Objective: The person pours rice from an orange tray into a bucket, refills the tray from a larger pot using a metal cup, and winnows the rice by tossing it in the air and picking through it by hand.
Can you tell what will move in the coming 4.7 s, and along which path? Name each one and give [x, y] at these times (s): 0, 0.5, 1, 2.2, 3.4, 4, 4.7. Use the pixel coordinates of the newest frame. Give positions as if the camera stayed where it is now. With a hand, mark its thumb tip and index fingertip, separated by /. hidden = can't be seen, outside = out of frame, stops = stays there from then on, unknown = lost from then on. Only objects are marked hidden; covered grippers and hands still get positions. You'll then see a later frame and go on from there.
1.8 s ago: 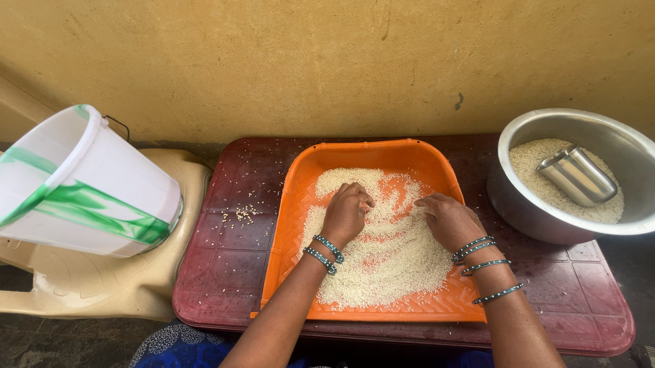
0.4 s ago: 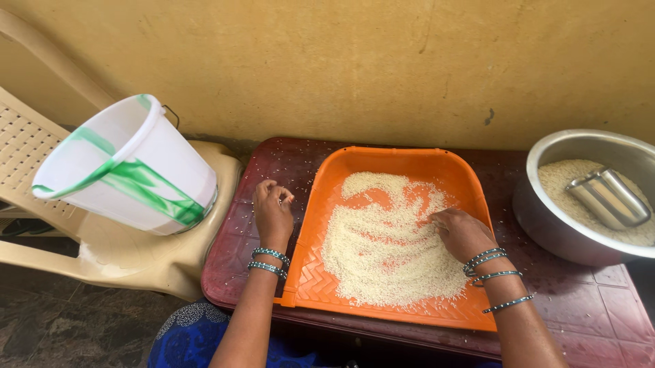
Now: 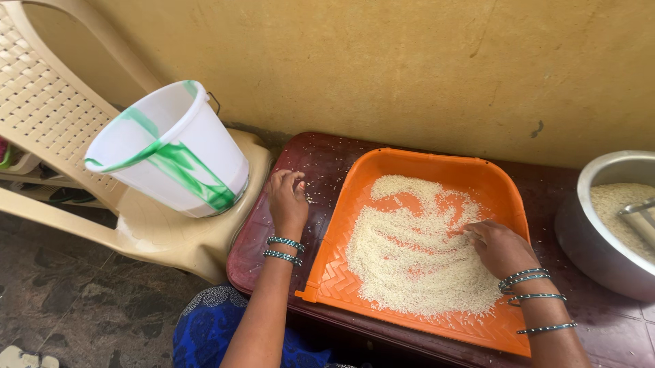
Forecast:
layer of white rice grains: [420, 248] [429, 253] [429, 252] [433, 251] [432, 251] [434, 254] [427, 252]
left hand: [303, 187]/[301, 180] [425, 191]/[430, 172] [390, 205]/[405, 193] [373, 220]/[384, 211] [415, 191]/[428, 181] [423, 223]/[427, 222] [365, 183]/[361, 187]
right hand: [472, 242]/[465, 230] [483, 241]/[476, 227] [483, 236]/[475, 222] [495, 207]/[484, 203] [494, 212]/[485, 210] [487, 217]/[479, 214] [483, 218]/[475, 214]

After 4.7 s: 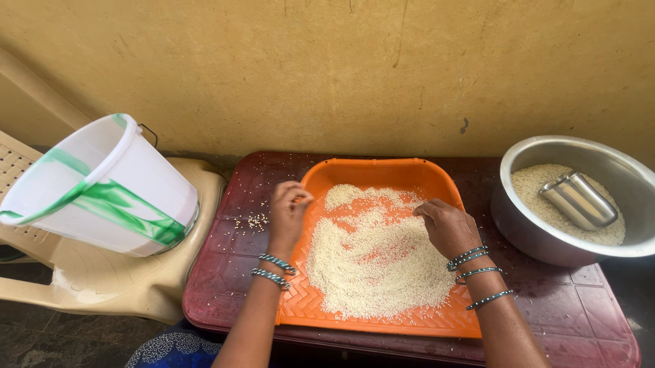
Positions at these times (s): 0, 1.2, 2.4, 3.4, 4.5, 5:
left hand: [313, 197]/[310, 201] [382, 241]/[400, 226] [371, 218]/[371, 198] [419, 270]/[424, 246] [332, 243]/[325, 220] [332, 241]/[327, 220]
right hand: [424, 216]/[417, 213] [432, 214]/[425, 210] [432, 214]/[426, 212] [433, 214]/[428, 212] [328, 284]/[328, 251] [396, 227]/[412, 204]

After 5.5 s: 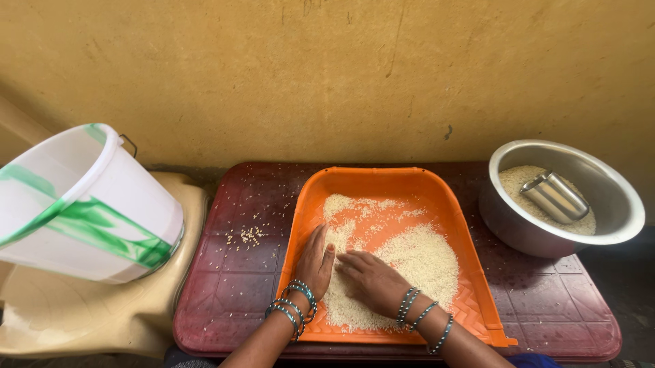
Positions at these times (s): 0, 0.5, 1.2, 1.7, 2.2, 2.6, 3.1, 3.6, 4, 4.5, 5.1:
left hand: [332, 244]/[323, 224] [326, 238]/[324, 222] [329, 239]/[328, 223] [330, 237]/[330, 223] [330, 240]/[331, 225] [332, 240]/[334, 224] [322, 229]/[315, 212] [320, 231]/[317, 215] stops
right hand: [346, 298]/[338, 265] [415, 230]/[409, 226] [445, 274]/[431, 283] [456, 235]/[452, 225] [418, 230]/[410, 208] [435, 237]/[429, 220] [381, 237]/[368, 222] [384, 198]/[370, 206] [358, 205]/[348, 202] [361, 211]/[353, 209] [346, 234]/[346, 229]

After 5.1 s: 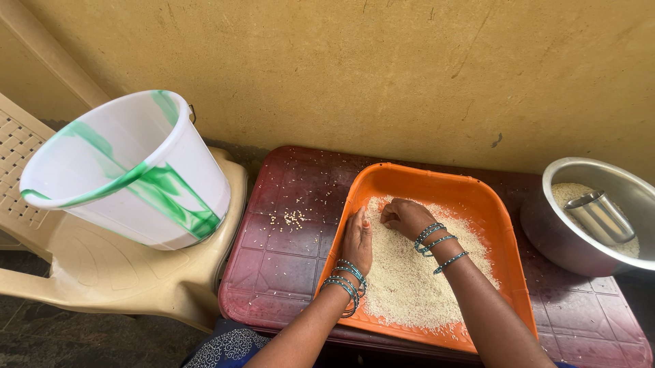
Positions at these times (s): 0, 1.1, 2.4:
right hand: [385, 227]/[385, 221] [407, 170]/[398, 168] [496, 214]/[485, 210]

